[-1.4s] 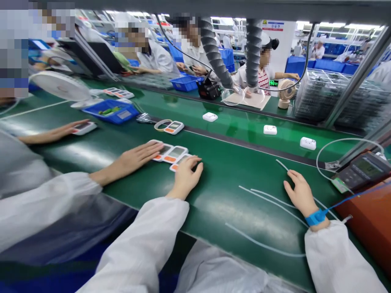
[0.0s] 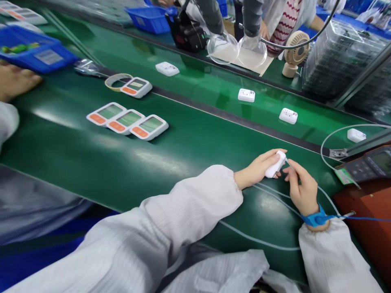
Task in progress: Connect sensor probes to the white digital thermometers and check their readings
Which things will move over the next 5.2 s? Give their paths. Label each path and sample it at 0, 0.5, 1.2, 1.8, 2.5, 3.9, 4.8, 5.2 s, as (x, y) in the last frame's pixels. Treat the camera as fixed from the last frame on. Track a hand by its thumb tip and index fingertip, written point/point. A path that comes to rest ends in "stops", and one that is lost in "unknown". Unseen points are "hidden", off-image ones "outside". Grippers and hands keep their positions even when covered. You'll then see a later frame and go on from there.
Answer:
white and orange digital thermometer: (276, 164) (278, 167) (279, 169) (279, 169) (279, 170) (286, 163) stops
left hand: (283, 154)/(287, 152) (287, 159)/(289, 156) (287, 162)/(290, 156) (288, 163)/(290, 157) (287, 163)/(290, 158) (285, 173)/(281, 148) stops
right hand: (292, 172)/(286, 162) (286, 170)/(284, 172) (286, 171)/(285, 177) (286, 171)/(285, 175) (286, 173)/(285, 177) (287, 169)/(290, 153) stops

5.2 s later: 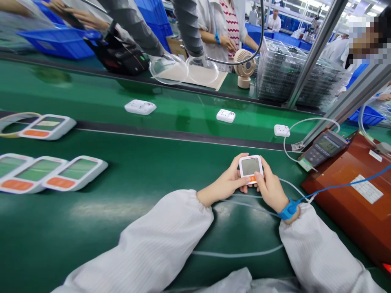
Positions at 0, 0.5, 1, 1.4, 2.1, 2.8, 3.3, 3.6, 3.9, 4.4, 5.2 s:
white and orange digital thermometer: (251, 169) (252, 169) (252, 169) (252, 169) (272, 157) stops
white and orange digital thermometer: (76, 173) (76, 173) (76, 173) (76, 173) (76, 173) (76, 173) (175, 157) (237, 192) stops
thin translucent probe tube: (284, 181) (284, 181) (284, 182) (284, 179) (298, 176) stops
thin translucent probe tube: (257, 197) (257, 197) (257, 197) (257, 197) (257, 197) (260, 196) (275, 204) (277, 199) (272, 200) stops
left hand: (254, 179)/(249, 156) (255, 179)/(250, 156) (254, 179)/(250, 156) (254, 181)/(249, 154) (256, 184)/(258, 181) (127, 166)/(94, 157) (192, 156)/(184, 146) (237, 170)/(255, 170) (236, 172)/(252, 170) (240, 173)/(250, 169) (243, 174)/(252, 171)
right hand: (256, 173)/(258, 158) (257, 174)/(258, 157) (257, 174)/(258, 158) (257, 174)/(259, 158) (275, 166)/(275, 154) (242, 195)/(230, 192) (251, 188)/(238, 179) (254, 182)/(256, 184) (250, 184)/(248, 185) (249, 188)/(248, 189) (248, 188)/(246, 192)

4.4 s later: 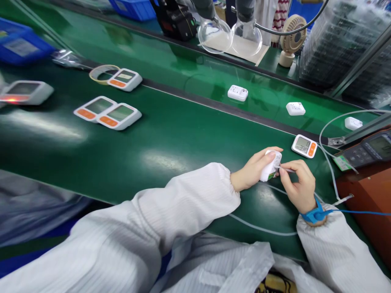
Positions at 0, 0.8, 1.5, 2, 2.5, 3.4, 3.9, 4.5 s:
left hand: (279, 152)/(283, 152) (281, 153)/(284, 154) (282, 155)/(284, 155) (283, 156)/(285, 155) (283, 157)/(284, 155) (282, 161)/(283, 155) (281, 159)/(282, 154) (280, 158)/(282, 154)

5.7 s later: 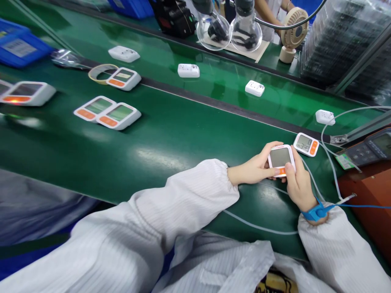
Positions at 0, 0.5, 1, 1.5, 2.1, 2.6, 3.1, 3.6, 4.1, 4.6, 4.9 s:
white and orange digital thermometer: (281, 160) (281, 160) (281, 160) (281, 160) (282, 159) (281, 159) (283, 156) (278, 154) (274, 148) stops
white and orange digital thermometer: (119, 116) (119, 116) (119, 116) (119, 116) (119, 116) (119, 116) (119, 116) (119, 116) (119, 116) (119, 116) (142, 114)
thin translucent probe tube: (281, 190) (281, 190) (281, 190) (281, 190) (281, 190) (281, 190) (281, 190) (281, 190) (281, 190) (261, 188) (263, 200)
left hand: (287, 172)/(284, 146) (286, 170)/(283, 147) (286, 171)/(283, 147) (286, 171)/(283, 146) (287, 170)/(283, 146) (286, 171)/(284, 146) (283, 166)/(275, 136) (276, 160)/(275, 139) (269, 149)/(268, 131) (161, 116)/(144, 101) (169, 122)/(153, 112)
right hand: (287, 164)/(289, 147) (286, 164)/(287, 147) (285, 163)/(287, 148) (285, 163)/(287, 148) (286, 163)/(287, 147) (285, 163)/(287, 147) (286, 161)/(292, 146) (285, 160)/(289, 147) (280, 166)/(282, 159) (262, 189)/(260, 186) (264, 196)/(257, 201)

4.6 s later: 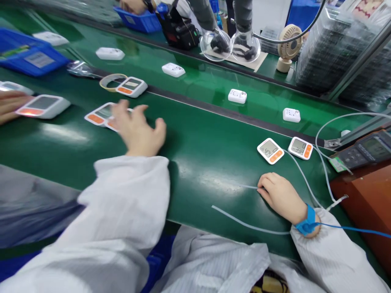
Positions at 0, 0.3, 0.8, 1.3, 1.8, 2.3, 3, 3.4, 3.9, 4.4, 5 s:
white and orange digital thermometer: (121, 121) (148, 119) (200, 124) (260, 166) (260, 171) (261, 173) stops
thin translucent probe tube: (255, 188) (257, 200) (264, 194) (292, 185) (282, 181) stops
left hand: (165, 121)/(149, 107) (171, 127)/(157, 117) (207, 126)/(198, 118) (256, 143)/(280, 150) (267, 149)/(277, 162) (273, 156)/(278, 162) (274, 159)/(278, 164) stops
right hand: (258, 191)/(257, 188) (260, 198)/(253, 203) (250, 200)/(244, 201) (274, 174)/(271, 170) (273, 176)/(270, 173) (273, 177)/(271, 177) (272, 178)/(269, 180) stops

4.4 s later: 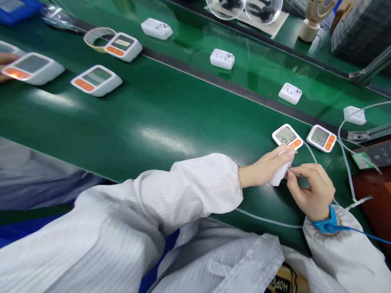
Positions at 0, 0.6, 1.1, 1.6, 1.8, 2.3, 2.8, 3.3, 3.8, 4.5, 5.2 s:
white and orange digital thermometer: (282, 167) (282, 167) (282, 169) (284, 158) (290, 155) (296, 151) stops
thin translucent probe tube: (319, 186) (318, 186) (319, 186) (317, 176) (318, 173) (327, 188) stops
left hand: (299, 150)/(298, 155) (296, 151)/(297, 156) (295, 155)/(297, 157) (291, 148)/(287, 139) (298, 153)/(294, 138) (300, 165)/(293, 129) (301, 167)/(299, 136) stops
right hand: (290, 172)/(290, 176) (289, 171)/(288, 175) (286, 173)/(285, 176) (276, 178)/(294, 148) (288, 173)/(305, 144) (305, 158)/(299, 143) (302, 161)/(300, 143) stops

